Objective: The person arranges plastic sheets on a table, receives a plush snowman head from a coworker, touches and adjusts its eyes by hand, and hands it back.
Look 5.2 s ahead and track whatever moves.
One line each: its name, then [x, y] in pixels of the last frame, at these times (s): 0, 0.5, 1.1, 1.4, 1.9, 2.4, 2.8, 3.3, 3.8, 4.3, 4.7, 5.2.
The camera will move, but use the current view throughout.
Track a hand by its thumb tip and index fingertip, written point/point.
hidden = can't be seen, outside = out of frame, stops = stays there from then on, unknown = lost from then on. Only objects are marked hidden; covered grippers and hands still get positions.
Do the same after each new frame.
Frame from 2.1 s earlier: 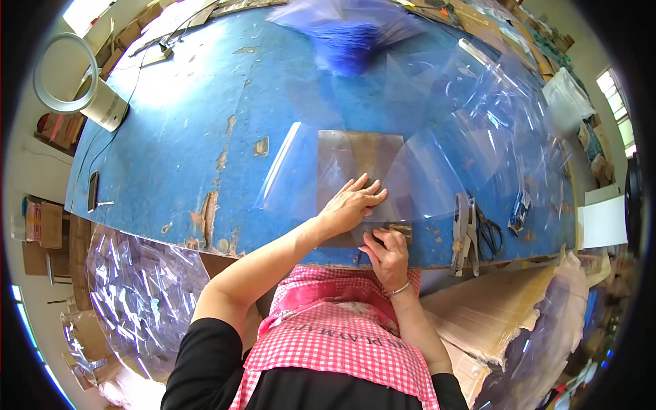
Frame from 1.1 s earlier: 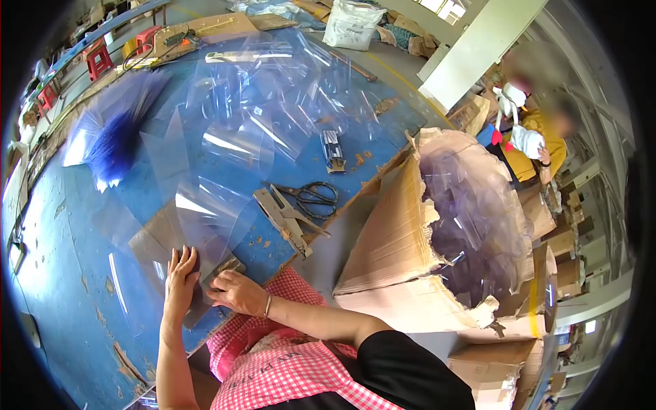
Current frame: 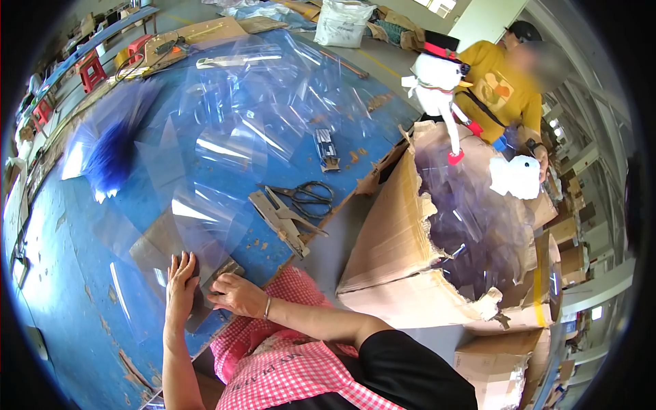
right hand: [218, 309]/[211, 297] [219, 311]/[212, 299] [256, 294]/[249, 284] [290, 273]/[287, 262] [487, 213]/[505, 202] [492, 218]/[502, 211] [492, 219]/[499, 212] [498, 210]/[501, 204] [494, 194]/[497, 185] [421, 148]/[422, 140] [406, 190]/[406, 179] [428, 187]/[433, 178]

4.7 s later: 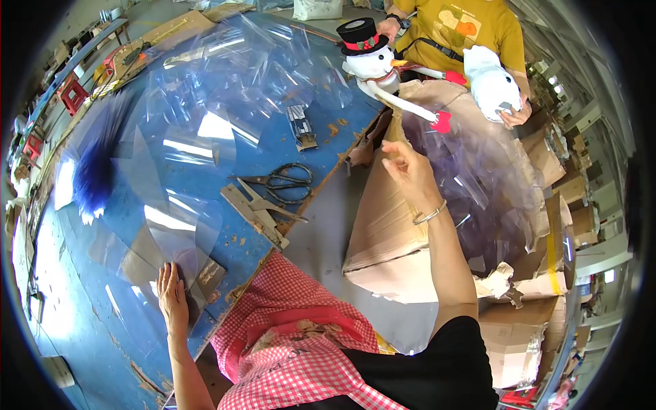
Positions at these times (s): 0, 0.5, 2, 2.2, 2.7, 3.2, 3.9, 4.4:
left hand: [178, 282]/[172, 265] [178, 282]/[171, 265] [185, 299]/[184, 283] [188, 300]/[188, 285] [198, 304]/[199, 289] [202, 304]/[203, 291] [214, 308]/[214, 295] [246, 303]/[242, 286]
right hand: [387, 163]/[386, 149] [415, 157]/[420, 145] [434, 161]/[435, 153] [431, 162]/[433, 154] [424, 165]/[425, 158] [421, 164]/[422, 157] [418, 155]/[418, 149] [377, 99]/[390, 81]

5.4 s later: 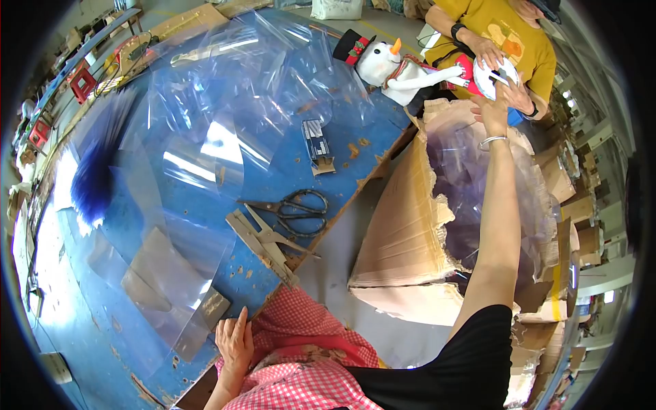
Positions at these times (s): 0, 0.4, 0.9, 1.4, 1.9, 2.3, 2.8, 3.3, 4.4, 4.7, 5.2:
left hand: [247, 324]/[244, 310] [252, 353]/[258, 343] [253, 361]/[252, 353] [251, 357]/[250, 352] stops
right hand: [476, 96]/[498, 83] [464, 160]/[460, 141] unknown

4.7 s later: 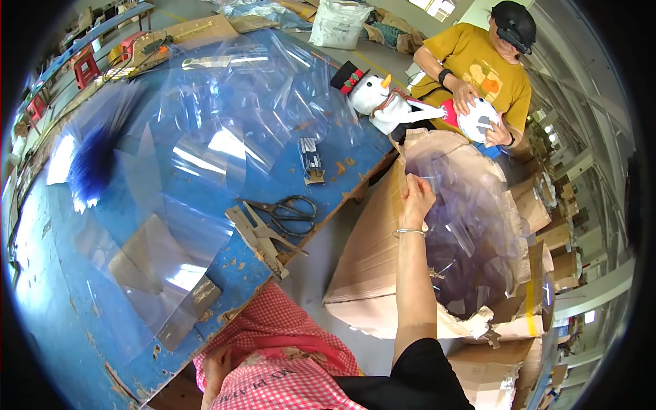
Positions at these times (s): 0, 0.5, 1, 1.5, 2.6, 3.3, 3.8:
right hand: [409, 174]/[409, 178] [394, 188]/[392, 189] [380, 208]/[379, 208] [377, 213]/[375, 214] unknown

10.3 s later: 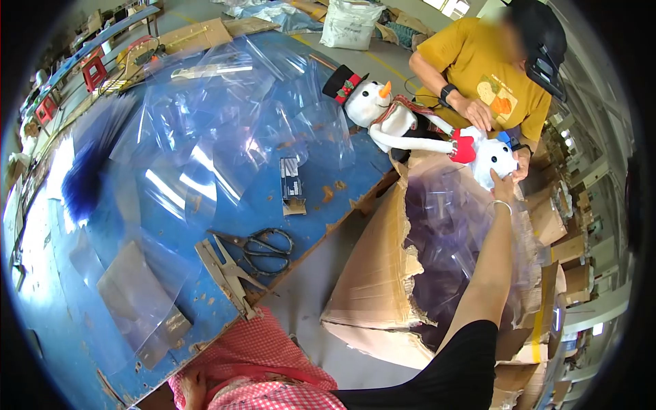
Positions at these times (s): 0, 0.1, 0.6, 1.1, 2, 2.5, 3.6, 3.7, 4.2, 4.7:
white plush snowman head with black eyes: [492, 160] [492, 160] [558, 206] [402, 358] [271, 363] [265, 366] [239, 354] [234, 358] [233, 358] [242, 356]
left hand: [200, 373]/[199, 371] [204, 372]/[203, 369] [215, 377]/[214, 370] [255, 384]/[250, 350] [269, 387]/[229, 335] [270, 388]/[222, 338] [248, 380]/[188, 336] [242, 379]/[185, 335] [240, 378]/[187, 338] [251, 377]/[203, 339]
right hand: [491, 170]/[497, 180] [496, 172]/[501, 182] [554, 225]/[563, 226] [457, 349]/[466, 313] [294, 348]/[282, 325] [284, 382]/[279, 328] [260, 366]/[264, 340] [252, 367]/[249, 351] [248, 369]/[240, 357] [271, 361]/[268, 347]

